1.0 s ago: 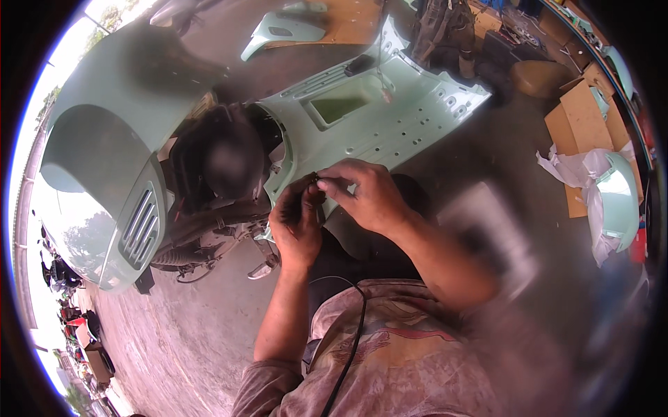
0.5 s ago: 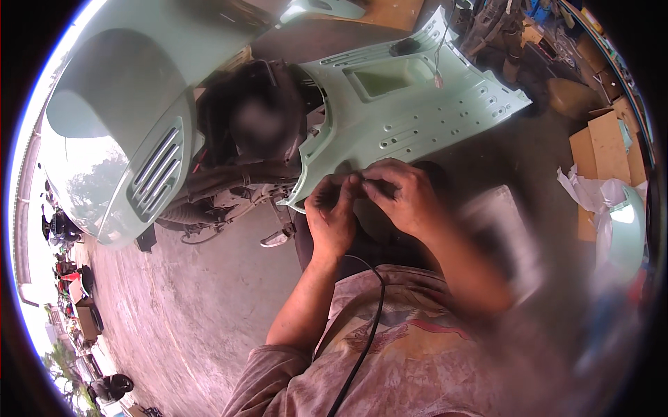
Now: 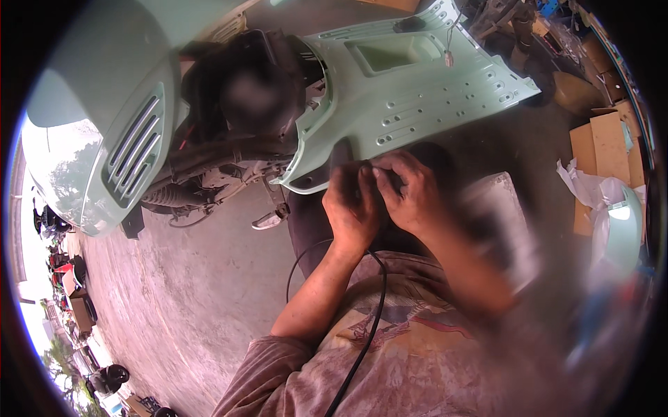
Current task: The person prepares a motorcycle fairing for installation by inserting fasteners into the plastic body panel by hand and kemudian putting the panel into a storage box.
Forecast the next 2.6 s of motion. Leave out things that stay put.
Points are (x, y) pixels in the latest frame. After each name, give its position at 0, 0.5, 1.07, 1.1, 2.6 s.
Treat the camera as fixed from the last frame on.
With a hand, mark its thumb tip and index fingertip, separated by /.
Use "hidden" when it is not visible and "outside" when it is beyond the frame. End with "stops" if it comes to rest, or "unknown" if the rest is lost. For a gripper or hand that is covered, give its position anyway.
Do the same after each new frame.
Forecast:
small dark fastener clip: (371, 167) (359, 181) hidden hidden hidden
left hand: (365, 168)/(364, 167) (356, 180)/(357, 186) (289, 193)/(293, 187) (287, 193)/(289, 187) (274, 173)/(284, 170)
right hand: (378, 171)/(378, 164) (366, 187)/(369, 181) (296, 190)/(293, 179) (293, 187)/(290, 176) (286, 174)/(281, 166)

